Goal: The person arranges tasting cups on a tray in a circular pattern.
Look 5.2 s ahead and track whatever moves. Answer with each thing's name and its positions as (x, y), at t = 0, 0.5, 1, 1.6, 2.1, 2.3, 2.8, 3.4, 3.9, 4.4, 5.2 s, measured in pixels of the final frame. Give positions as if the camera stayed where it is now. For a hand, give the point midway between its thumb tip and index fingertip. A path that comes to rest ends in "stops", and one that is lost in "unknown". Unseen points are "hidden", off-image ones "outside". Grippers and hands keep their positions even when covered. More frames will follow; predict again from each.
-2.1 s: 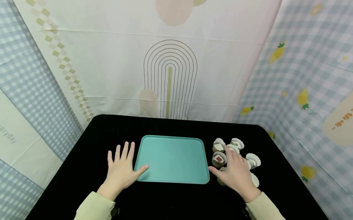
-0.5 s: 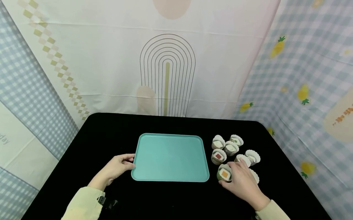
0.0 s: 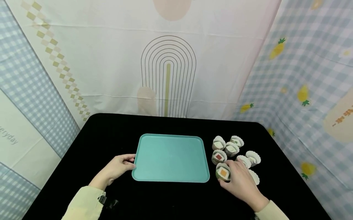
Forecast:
green cup with orange-label packet: (223, 172) (214, 157) (198, 149) (181, 147) (181, 148) (178, 145) (174, 138) stops
right hand: (223, 170) (213, 155) (197, 147) (180, 146) (182, 149) (180, 146) (177, 142) (179, 140) (196, 141) (215, 148) (218, 158)

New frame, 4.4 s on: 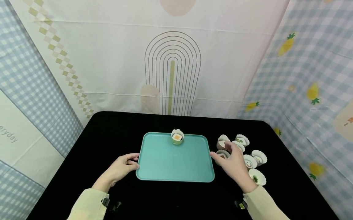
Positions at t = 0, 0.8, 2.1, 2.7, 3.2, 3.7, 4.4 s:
paper cup with red-label packet: (222, 156) (223, 158) (217, 155) (202, 155) (201, 155) (201, 155) (198, 154)
right hand: (220, 147) (223, 157) (216, 155) (201, 157) (200, 157) (200, 156) (197, 156)

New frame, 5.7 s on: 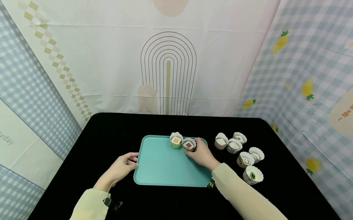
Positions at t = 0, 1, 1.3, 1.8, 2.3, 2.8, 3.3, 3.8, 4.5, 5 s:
white cup with green-print packet: (253, 175) (253, 175) (253, 175) (253, 175) (252, 173) (252, 174) (245, 174) (218, 165) (197, 158) (195, 157)
right hand: (190, 147) (207, 145) (226, 149) (246, 159) (251, 169) (251, 173) (244, 172) (216, 165) (195, 157) (193, 157)

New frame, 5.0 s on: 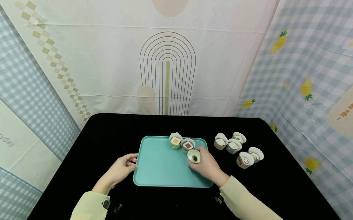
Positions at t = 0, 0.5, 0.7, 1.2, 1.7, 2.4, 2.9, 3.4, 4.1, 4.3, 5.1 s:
brown cup with smiley packet: (245, 160) (245, 160) (245, 160) (245, 160) (245, 160) (245, 160) (245, 160) (245, 160) (244, 161) (243, 162) (232, 159)
right hand: (193, 157) (193, 156) (193, 156) (200, 153) (215, 153) (247, 157) (250, 163) (246, 162) (244, 161) (242, 161) (231, 159)

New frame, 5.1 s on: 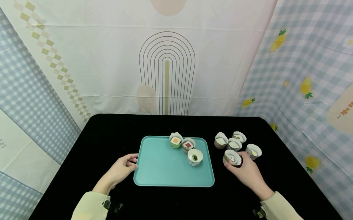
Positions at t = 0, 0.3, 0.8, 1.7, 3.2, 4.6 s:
brown cup with smiley packet: (232, 158) (226, 160) (216, 162) (198, 171) (190, 171) (190, 172)
right hand: (231, 159) (225, 159) (214, 163) (196, 173) (192, 175) (247, 147)

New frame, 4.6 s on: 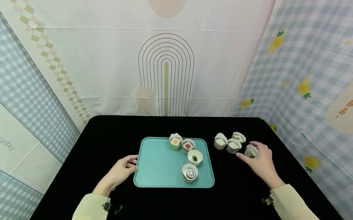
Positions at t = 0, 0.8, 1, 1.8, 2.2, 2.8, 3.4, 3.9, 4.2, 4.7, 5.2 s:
gray cup with yellow-label packet: (252, 152) (253, 152) (253, 151) (253, 152) (254, 147) (221, 142) (187, 157) (173, 171) (174, 174) stops
right hand: (246, 147) (257, 150) (254, 151) (253, 153) (254, 147) (220, 141) (185, 155) (173, 172) (174, 175) stops

